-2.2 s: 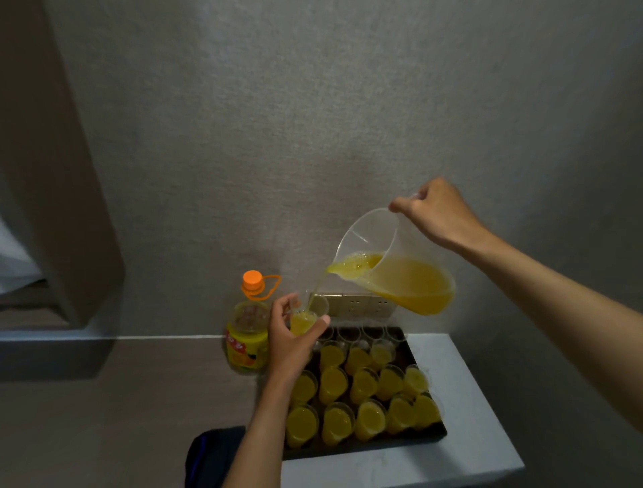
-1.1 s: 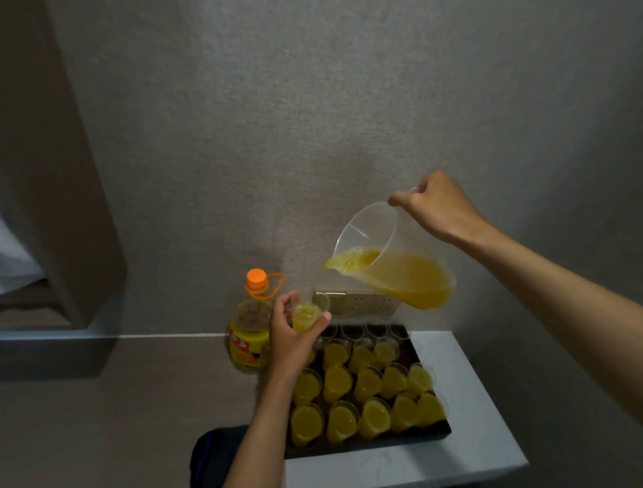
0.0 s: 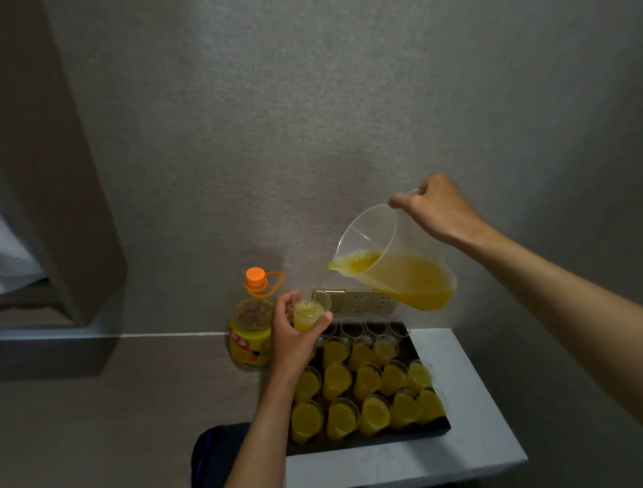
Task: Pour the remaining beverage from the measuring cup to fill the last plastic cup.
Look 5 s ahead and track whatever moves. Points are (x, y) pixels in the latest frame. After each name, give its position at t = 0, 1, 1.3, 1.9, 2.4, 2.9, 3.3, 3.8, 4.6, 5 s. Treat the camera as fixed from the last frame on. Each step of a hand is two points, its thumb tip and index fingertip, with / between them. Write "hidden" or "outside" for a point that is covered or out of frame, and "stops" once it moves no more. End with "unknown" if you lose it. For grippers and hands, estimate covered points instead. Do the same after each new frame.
clear plastic measuring jug: (394, 259) (393, 260) (393, 261) (391, 264) (387, 263) (383, 263) (380, 272) (373, 294) (380, 309) (389, 321)
small clear plastic cup: (310, 310) (312, 310) (311, 311) (310, 313) (308, 312) (306, 312) (307, 313) (310, 317) (319, 319) (335, 320)
left hand: (328, 317)/(303, 295) (330, 315)/(305, 294) (329, 316)/(304, 295) (327, 320)/(304, 297) (325, 322)/(303, 300) (324, 321)/(301, 300) (325, 322)/(303, 300) (329, 323)/(305, 301) (332, 327)/(312, 307) (353, 330)/(328, 312)
right hand: (390, 199)/(410, 213) (389, 200)/(414, 214) (388, 201)/(412, 215) (387, 204)/(412, 216) (380, 202)/(408, 213) (378, 202)/(404, 214) (375, 212)/(400, 225) (375, 238)/(395, 255) (421, 281)/(419, 309) (431, 307)/(422, 332)

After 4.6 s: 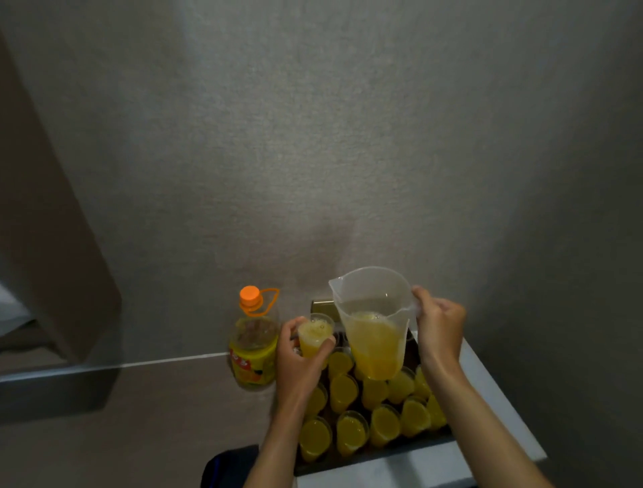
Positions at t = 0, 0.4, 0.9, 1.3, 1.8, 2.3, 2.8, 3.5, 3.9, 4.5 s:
clear plastic measuring jug: (375, 320) (385, 330) (433, 298) (453, 301) (487, 309) (503, 310) (501, 312) (484, 307) (454, 300) (394, 302)
small clear plastic cup: (315, 334) (332, 333) (374, 321) (400, 314) (418, 318) (428, 336) (423, 348) (420, 352) (414, 350) (414, 350)
left hand: (329, 341)/(308, 322) (351, 342)/(325, 325) (385, 338)/(367, 313) (406, 333)/(390, 308) (422, 335)/(415, 305) (422, 351)/(431, 324) (413, 358)/(425, 337) (415, 360)/(414, 345) (396, 336)/(398, 323) (314, 354)/(304, 334)
right hand: (414, 287)/(414, 316) (428, 313)/(420, 340) (471, 284)/(470, 311) (490, 288)/(495, 316) (522, 299)/(529, 324) (541, 302)/(539, 328) (536, 304)/(532, 328) (511, 298)/(516, 321) (475, 290)/(486, 312) (415, 285)/(426, 307)

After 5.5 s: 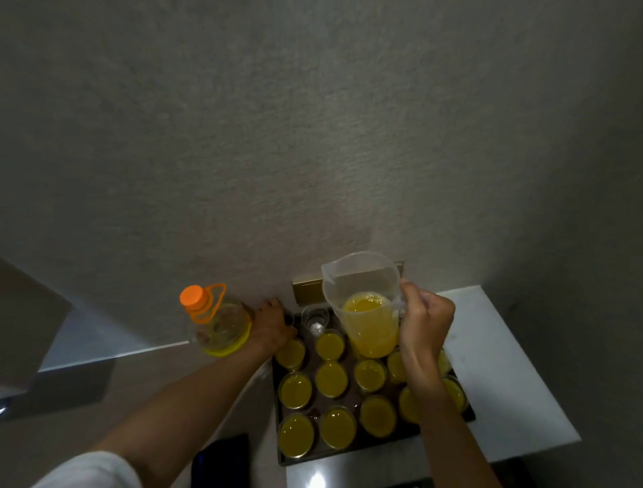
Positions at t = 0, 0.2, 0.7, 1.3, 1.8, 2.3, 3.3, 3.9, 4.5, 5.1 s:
clear plastic measuring jug: (365, 302) (360, 306) (337, 315) (308, 316) (294, 317) (283, 308) (284, 295) (273, 292) (257, 289) (249, 289)
small clear plastic cup: (284, 321) (281, 323) (251, 339) (157, 391) (64, 448) outside outside outside outside outside
left hand: (296, 329)/(273, 302) (297, 325)/(279, 305) (297, 325)/(274, 298) (274, 330)/(235, 308) (251, 328)/(220, 304) (242, 337)/(217, 302) (239, 336)/(213, 300) (241, 332)/(213, 305) (234, 337)/(206, 309) (232, 347)/(202, 317)
right hand: (405, 278)/(400, 312) (399, 282)/(395, 317) (379, 278)/(389, 318) (340, 252)/(356, 294) (305, 239)/(330, 276) (286, 226)/(309, 259) (263, 211)/(290, 231) (242, 205)/(268, 226) (222, 196)/(247, 217) (206, 188)/(233, 209)

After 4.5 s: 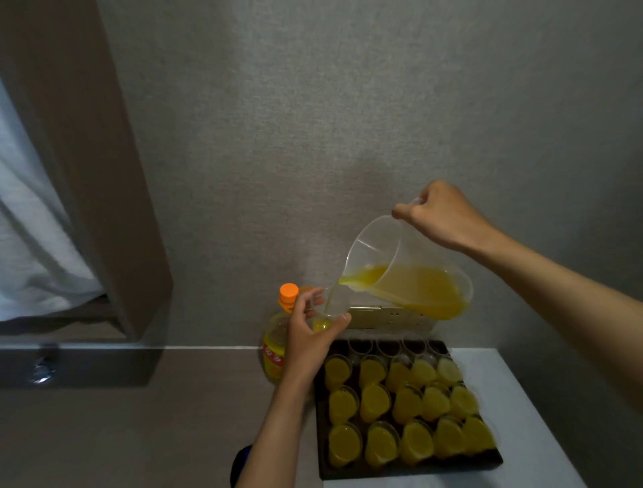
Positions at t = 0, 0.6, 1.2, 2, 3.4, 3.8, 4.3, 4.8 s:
clear plastic measuring jug: (406, 269) (409, 264) (416, 265) (417, 265) (410, 263) (411, 264) (413, 270) (410, 281)
right hand: (394, 207)/(421, 220) (397, 199)/(424, 211) (403, 198)/(435, 207) (402, 199)/(432, 209) (396, 200)/(424, 210) (396, 200)/(424, 211) (397, 205)/(426, 217) (395, 217)/(421, 230)

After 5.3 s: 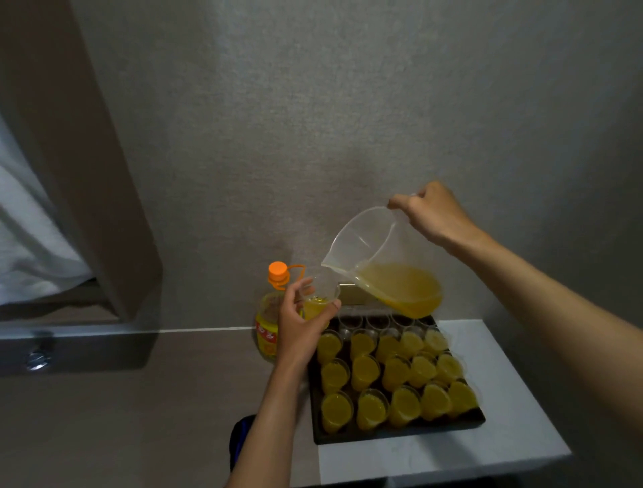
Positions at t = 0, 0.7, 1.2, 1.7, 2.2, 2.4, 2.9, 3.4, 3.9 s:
clear plastic measuring jug: (386, 263) (390, 262) (396, 287) (402, 296) (408, 296) (413, 296) (419, 298) stops
small clear plastic cup: (318, 296) (319, 291) (332, 297) (331, 297) (326, 308) (324, 312) (324, 323) (324, 323) hidden
left hand: (339, 301)/(316, 279) (337, 295)/(317, 275) (347, 299)/(328, 280) (345, 307)/(325, 292) (338, 318)/(317, 299) (335, 323)/(311, 304) (337, 329)/(308, 310) (341, 328)/(304, 309) (360, 320)/(333, 312)
right hand: (388, 202)/(412, 215) (429, 224)/(430, 247) (442, 269)/(431, 287) (445, 284)/(434, 306) (451, 287)/(443, 309) (455, 288)/(449, 308) (462, 288)/(454, 309) stops

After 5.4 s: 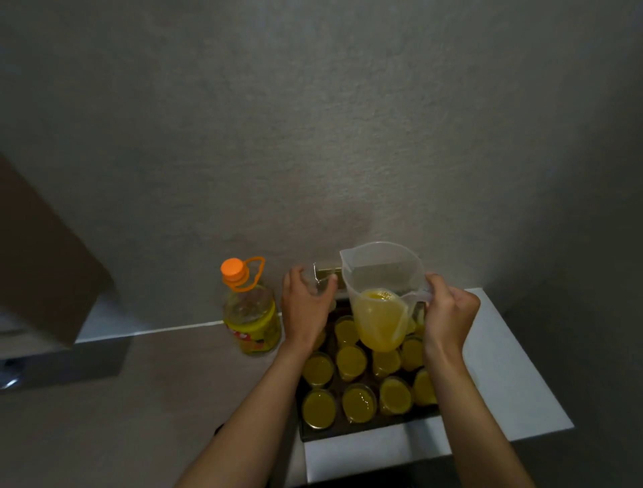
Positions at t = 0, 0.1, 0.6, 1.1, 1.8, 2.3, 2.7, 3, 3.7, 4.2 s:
clear plastic measuring jug: (382, 294) (378, 293) (360, 287) (358, 268) (364, 265) (365, 273) (362, 272) (363, 268) (360, 260) (365, 256)
small clear plastic cup: (318, 281) (313, 279) (291, 280) (286, 296) (286, 297) (289, 302) (289, 305) stops
left hand: (334, 276)/(307, 269) (332, 276)/(301, 268) (306, 280)/(277, 276) (304, 302)/(271, 277) (301, 305)/(272, 278) (304, 316)/(273, 285) (304, 318)/(273, 288) (305, 323)/(274, 293) (301, 321)/(271, 293) (301, 319)/(270, 293)
right hand: (428, 273)/(424, 304) (425, 270)/(420, 300) (404, 238)/(410, 272) (389, 197)/(407, 236) (363, 187)/(392, 214) (349, 194)/(384, 217) (340, 193)/(379, 213) (338, 189)/(375, 213) (335, 175)/(372, 200) (337, 171)/(371, 194)

